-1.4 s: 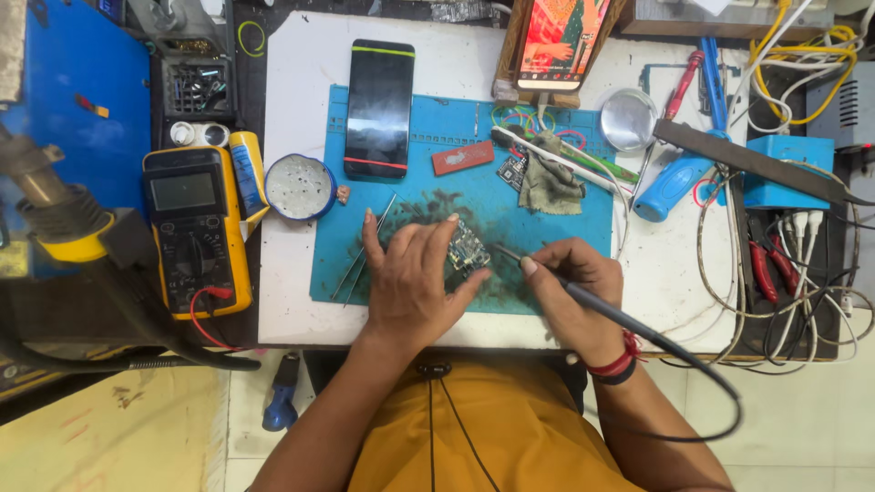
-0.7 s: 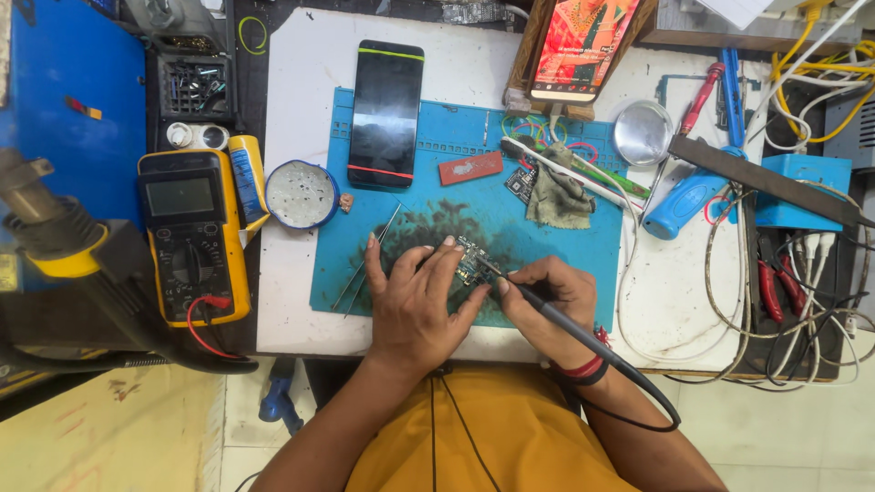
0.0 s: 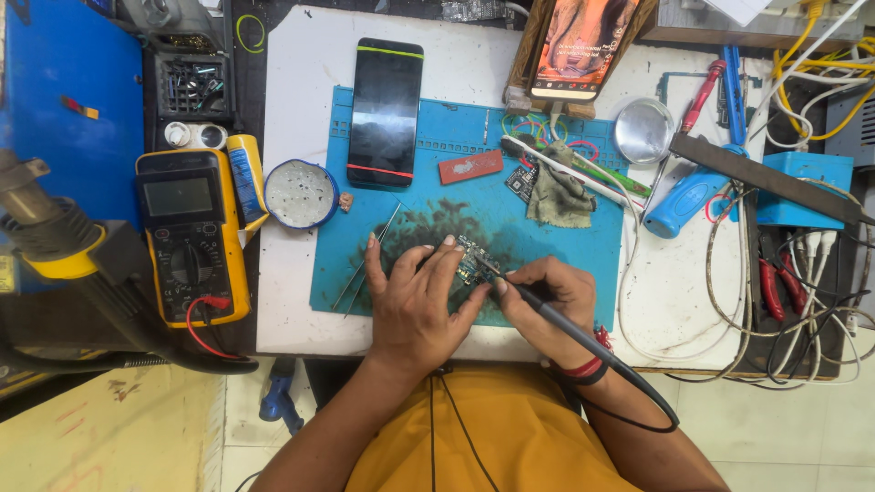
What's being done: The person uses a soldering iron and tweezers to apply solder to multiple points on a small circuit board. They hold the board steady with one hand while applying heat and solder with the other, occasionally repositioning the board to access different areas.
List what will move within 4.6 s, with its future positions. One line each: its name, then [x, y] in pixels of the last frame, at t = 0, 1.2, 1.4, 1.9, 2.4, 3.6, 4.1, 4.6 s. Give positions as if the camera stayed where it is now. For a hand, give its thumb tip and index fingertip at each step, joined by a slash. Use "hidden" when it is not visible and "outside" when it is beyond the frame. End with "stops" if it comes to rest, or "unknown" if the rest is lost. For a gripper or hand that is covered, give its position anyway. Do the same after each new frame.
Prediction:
grey soldering iron: [550, 313] [684, 246] [605, 275] [554, 300] [552, 303] stops
right hand: [504, 284]/[514, 280] [655, 212]/[666, 199] [570, 246]/[566, 234] [510, 274]/[520, 271] [506, 275]/[517, 272] stops

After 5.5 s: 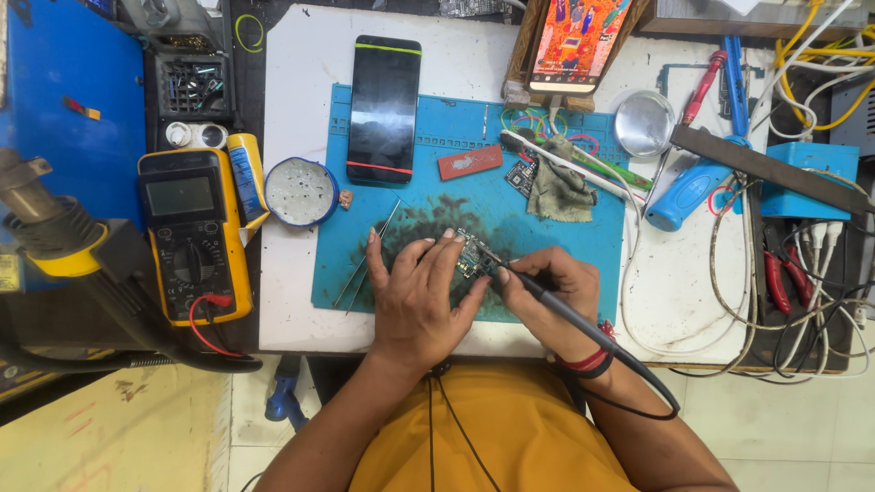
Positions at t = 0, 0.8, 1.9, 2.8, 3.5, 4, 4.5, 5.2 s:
small green circuit board: [469, 256] [469, 255] [469, 255] [481, 245] stops
left hand: [482, 283]/[458, 240] [482, 283]/[458, 240] [481, 281]/[457, 238] [483, 285]/[461, 244] [482, 290]/[476, 266] stops
right hand: [506, 273]/[516, 269] [506, 275]/[516, 273] [505, 271]/[513, 268] [518, 263]/[529, 255] [507, 274]/[515, 271] stops

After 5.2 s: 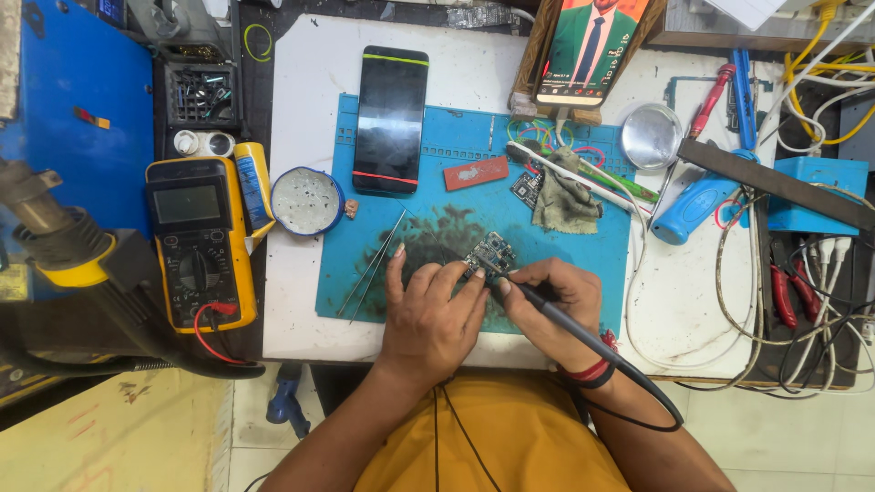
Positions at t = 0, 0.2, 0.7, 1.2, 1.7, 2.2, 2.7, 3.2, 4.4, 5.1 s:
grey soldering iron: [551, 312] [551, 312] [555, 314] [551, 312] [552, 310] [564, 303] [591, 292] [556, 311] [550, 319] [551, 317]
left hand: [485, 297]/[478, 274] [484, 297]/[479, 272] [485, 297]/[478, 274] [484, 297]/[477, 274] [483, 297]/[478, 273] [480, 295]/[474, 272] [483, 296]/[489, 230] [472, 286]/[464, 252] [465, 271]/[468, 256] [464, 270]/[467, 256]
right hand: [509, 283]/[517, 278] [510, 283]/[517, 279] [511, 285]/[519, 281] [508, 283]/[516, 277] [507, 281]/[517, 277] [523, 271]/[532, 263] [555, 261]/[566, 251] [516, 287]/[526, 285] [509, 291]/[517, 288] [509, 289]/[518, 286]

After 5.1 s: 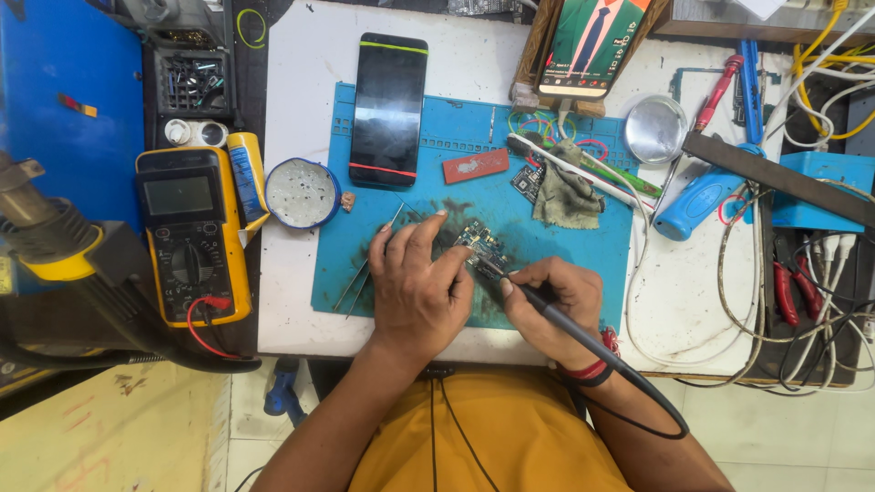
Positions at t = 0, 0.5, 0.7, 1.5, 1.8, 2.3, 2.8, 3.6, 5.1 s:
grey soldering iron: [550, 313] [549, 314] [549, 314] [549, 314] [556, 307] [553, 307] [564, 293] [563, 306] [559, 307]
left hand: [462, 265]/[466, 250] [460, 267]/[465, 251] [460, 266]/[465, 251] [461, 266]/[466, 250] [461, 265]/[466, 251] [462, 266]/[467, 252] [494, 279]/[458, 232] [485, 290]/[470, 236] [480, 288]/[478, 240]
right hand: [508, 284]/[517, 281] [509, 283]/[517, 283] [508, 284]/[518, 282] [507, 284]/[516, 282] [517, 277]/[524, 276] [514, 276]/[521, 275] [526, 262]/[537, 254] [517, 281]/[526, 280] [515, 280]/[522, 278]

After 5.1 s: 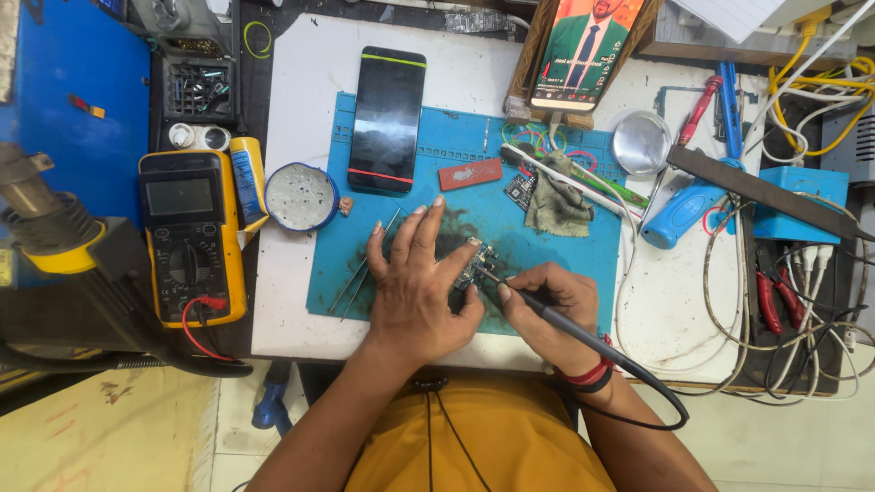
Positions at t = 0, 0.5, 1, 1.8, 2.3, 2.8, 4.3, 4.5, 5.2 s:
grey soldering iron: [551, 314] [550, 314] [549, 314] [545, 292] [721, 271] [589, 271] [546, 321] [546, 321] [577, 318]
small green circuit board: [473, 267] [473, 264] [474, 263] [464, 251] [465, 240] [469, 250] [471, 265] [471, 264] [468, 255]
left hand: [473, 295]/[472, 248] [472, 291]/[474, 245] [470, 292]/[476, 243] [462, 276]/[457, 222] [478, 265]/[448, 218] [468, 279]/[452, 241] [471, 294]/[460, 284] [471, 293]/[460, 283] [363, 273]/[355, 262]
right hand: [508, 288]/[514, 286] [506, 287]/[512, 285] [506, 287]/[512, 285] [506, 266]/[509, 266] [693, 202]/[690, 200] [541, 248]/[540, 234] [504, 298]/[513, 293] [506, 298]/[512, 293] [541, 285]/[547, 283]

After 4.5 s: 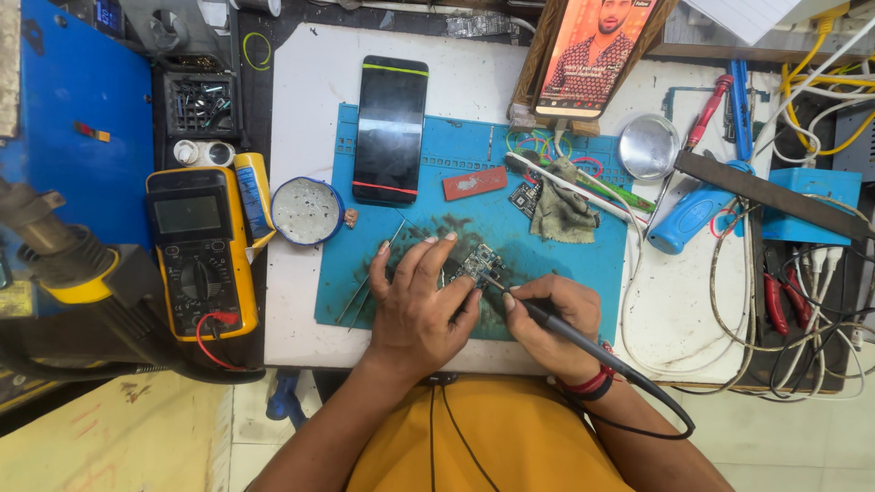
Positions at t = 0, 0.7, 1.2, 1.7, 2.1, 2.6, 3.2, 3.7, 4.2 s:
grey soldering iron: [552, 323] [582, 321] [568, 324] [568, 316] [568, 317] [576, 312] [558, 304] [551, 316] [552, 317]
metal tweezers: [368, 275] [374, 267] [300, 282] [253, 246] [260, 243] [296, 258] [423, 260] stops
left hand: [477, 296]/[466, 286] [370, 278]/[362, 267] [336, 269]/[326, 251] [290, 228]/[278, 217] [293, 227]/[282, 217] [341, 240]/[337, 235] [445, 256]/[443, 249] stops
right hand: [512, 299]/[518, 295] [547, 289]/[552, 286] [533, 294]/[540, 290] [532, 289]/[537, 284] [531, 288]/[537, 284] [538, 286]/[542, 281] [516, 283]/[524, 278] [505, 290]/[515, 286] [507, 290]/[516, 286]

